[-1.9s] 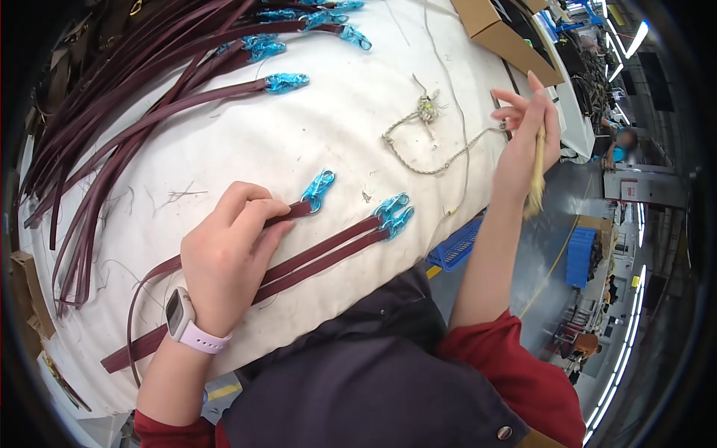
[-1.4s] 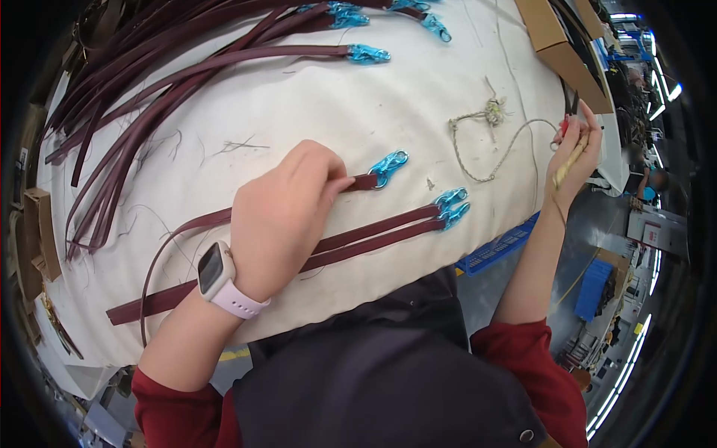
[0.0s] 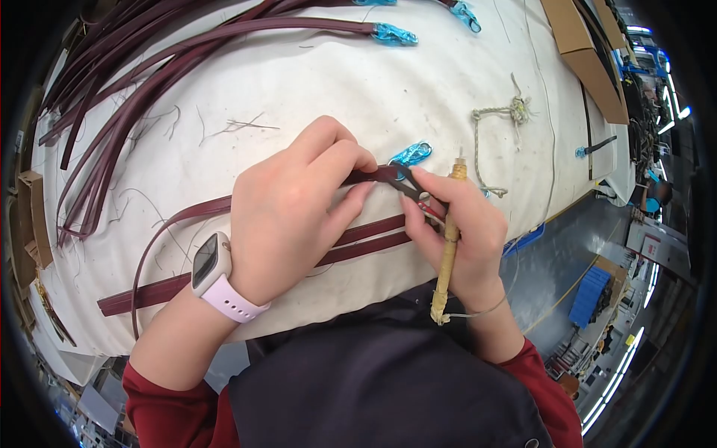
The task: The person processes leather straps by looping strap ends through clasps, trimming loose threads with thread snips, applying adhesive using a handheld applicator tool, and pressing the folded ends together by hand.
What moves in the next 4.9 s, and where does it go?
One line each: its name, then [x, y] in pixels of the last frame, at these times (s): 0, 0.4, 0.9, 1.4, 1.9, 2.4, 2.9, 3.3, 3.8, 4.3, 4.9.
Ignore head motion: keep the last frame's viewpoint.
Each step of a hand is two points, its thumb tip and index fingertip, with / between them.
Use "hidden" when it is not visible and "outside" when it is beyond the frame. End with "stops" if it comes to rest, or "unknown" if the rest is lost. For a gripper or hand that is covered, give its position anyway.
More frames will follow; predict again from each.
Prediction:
maroon leather strap with blue clasp: [213, 206] [220, 206] [217, 210] [218, 210] [220, 209] [220, 209] [204, 214] [281, 187] [207, 238] stops
tape-wrapped pen-shaped tool: [449, 241] [454, 242] [454, 246] [445, 245] [442, 245] [450, 244] [476, 215] [484, 191] [492, 208] [488, 190] [464, 191]
red-handled thread snips: [419, 195] [420, 192] [420, 200] [410, 197] [409, 199] [413, 192] [518, 98] stops
left hand: [357, 187]/[362, 170] [366, 180]/[363, 174] [359, 189]/[361, 172] [370, 197]/[362, 174] [364, 175]/[360, 170] [351, 152]/[353, 147] [316, 168]/[342, 139] [295, 196]/[287, 168] [314, 202]/[316, 193] [326, 181]/[320, 169] [331, 171]/[332, 146]
right hand: [406, 204]/[417, 172] [411, 201]/[428, 176] [409, 203]/[422, 186] [402, 203]/[417, 190] [402, 203]/[415, 194] [405, 200]/[421, 183] [423, 173]/[440, 145] [438, 166]/[454, 152] [434, 166]/[452, 150] [448, 128]/[400, 129] [385, 152]/[403, 182]

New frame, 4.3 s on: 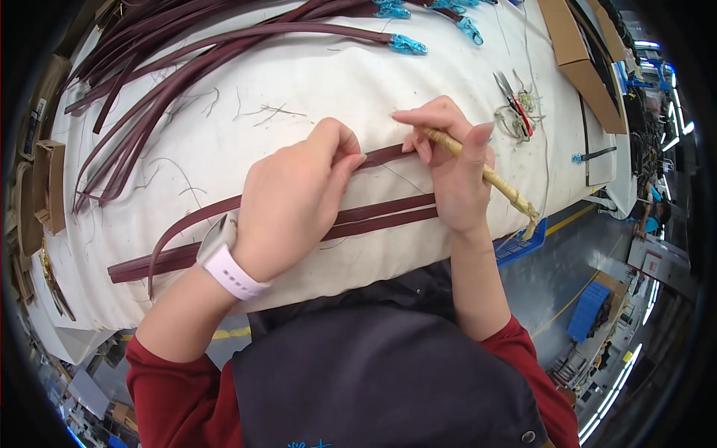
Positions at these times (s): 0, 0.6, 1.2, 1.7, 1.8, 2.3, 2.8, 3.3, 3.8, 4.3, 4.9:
maroon leather strap with blue clasp: [235, 203] [232, 203] [253, 201] [393, 151] [388, 149] [358, 164] [404, 164] [385, 171] [256, 231] [214, 202] [384, 164]
tape-wrapped pen-shaped tool: [482, 170] [463, 173] [485, 152] [487, 153] [488, 154] [489, 165] [457, 178] [397, 183] [400, 188] [572, 170] [545, 203]
left hand: [346, 161]/[342, 150] [352, 151]/[353, 132] [382, 174]/[391, 156] [378, 154]/[376, 156] [377, 148]/[373, 153] [347, 180]/[339, 166] [392, 178]/[386, 185] [386, 185]/[385, 192] unknown
right hand: [449, 118]/[410, 120] [398, 139]/[411, 165] [460, 101]/[440, 104] [468, 94]/[435, 104] [465, 95]/[430, 108] [450, 104]/[426, 114] [433, 108]/[411, 92] [373, 144]/[383, 137] [371, 146]/[388, 143] [569, 109]/[574, 107] [552, 167]/[569, 161]

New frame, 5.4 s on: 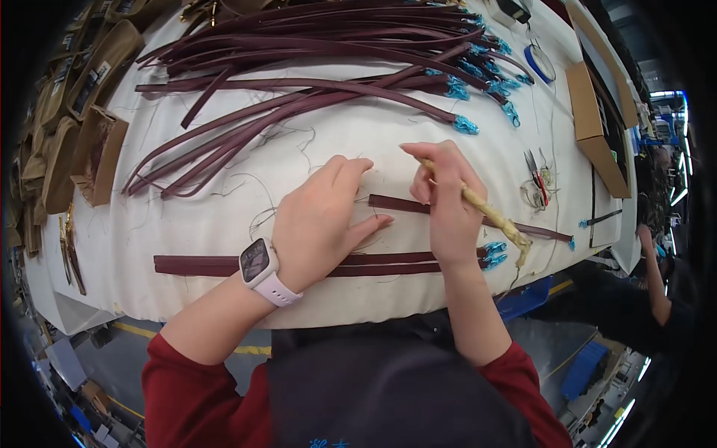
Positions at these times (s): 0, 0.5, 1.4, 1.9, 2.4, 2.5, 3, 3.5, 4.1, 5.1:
maroon leather strap with blue clasp: [488, 221] [475, 209] [464, 209] [480, 208] [495, 207] [494, 213] [483, 214] [472, 212] [465, 211] [465, 213]
tape-wrapped pen-shaped tool: [476, 202] [451, 213] [449, 209] [466, 205] [484, 201] [483, 204] [467, 215] [460, 212] [451, 210] [450, 208]
left hand: [381, 215]/[369, 186] [360, 205]/[355, 199] unknown
right hand: [442, 154]/[407, 155] [395, 171]/[407, 170] [380, 179]/[398, 199] unknown

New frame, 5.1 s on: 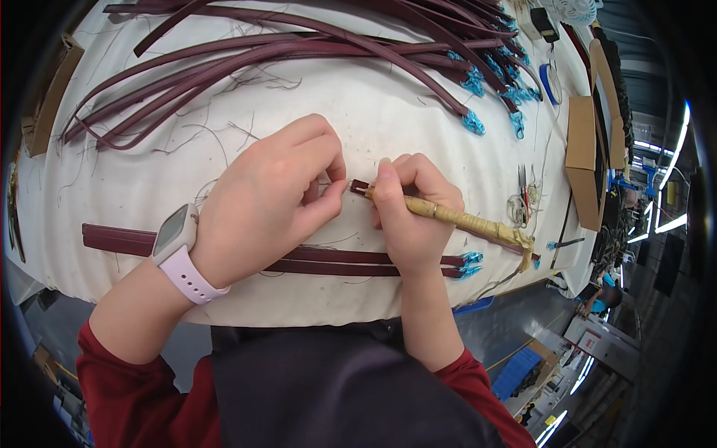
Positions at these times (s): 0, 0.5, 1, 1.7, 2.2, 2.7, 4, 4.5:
maroon leather strap with blue clasp: [468, 226] [382, 194] [407, 201] [475, 235] [463, 232] [462, 231] [464, 232] [393, 199]
tape-wrapped pen-shaped tool: [453, 216] [473, 225] [484, 240] [442, 222] [437, 223] [436, 221] [435, 219] [456, 216]
left hand: [326, 186]/[325, 181] [326, 149]/[326, 139] [346, 192]/[347, 184] [326, 188]/[320, 173] [318, 180]/[312, 177] [318, 181]/[311, 178] [315, 179]/[307, 174] [341, 193]/[342, 166]
right hand: [373, 167]/[383, 195] [404, 164]/[408, 195] [461, 166]/[455, 191] [375, 163]/[391, 179] [361, 172]/[372, 199] [360, 172]/[372, 196] [361, 168]/[369, 189] [418, 150]/[426, 141]

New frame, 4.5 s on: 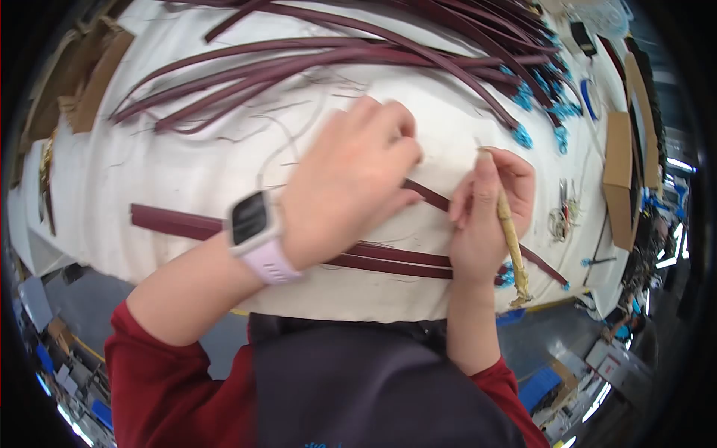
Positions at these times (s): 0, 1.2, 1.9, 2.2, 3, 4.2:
maroon leather strap with blue clasp: [446, 205] [490, 173] [358, 240] stops
maroon leather strap with blue clasp: [364, 28] [364, 28] [364, 28] [414, 61] [367, 152] [363, 188]
tape-wrapped pen-shaped tool: [507, 224] [589, 304] [540, 221] [522, 198] [552, 276] [520, 265]
left hand: [403, 195]/[408, 169] [302, 85]/[319, 57] [142, 173]/[129, 159] [424, 83]/[438, 54] [158, 83]/[143, 91] [471, 222]/[473, 213]
right hand: [477, 160]/[484, 152] [617, 259]/[608, 264] [538, 174]/[560, 150] [508, 159]/[527, 152] [532, 239]/[546, 232] [528, 202]/[513, 201]

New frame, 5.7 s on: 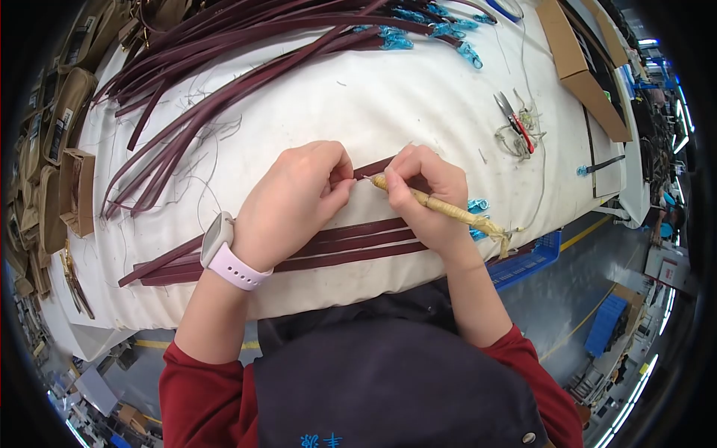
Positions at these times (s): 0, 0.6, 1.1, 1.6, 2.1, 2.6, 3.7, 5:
maroon leather strap with blue clasp: [361, 171] [316, 189] [279, 199] [275, 200] [257, 213] [279, 199] [249, 231] [258, 208]
tape-wrapped pen-shaped tool: [443, 207] [416, 193] [387, 201] [375, 203] [394, 173] [366, 195] [339, 195] [456, 198]
left hand: [348, 183]/[342, 178] [306, 167]/[300, 168] [243, 158]/[241, 162] [246, 157]/[240, 160] [266, 224]/[254, 212] [266, 204]/[257, 204] [154, 235]/[167, 252] [380, 201]/[367, 190]
right hand: [386, 175]/[397, 186] [351, 181]/[371, 179] [329, 197]/[339, 187] [321, 205]/[320, 194] [343, 163]/[337, 147] [311, 184]/[301, 157] [302, 199]/[305, 174] [416, 196]/[421, 170]

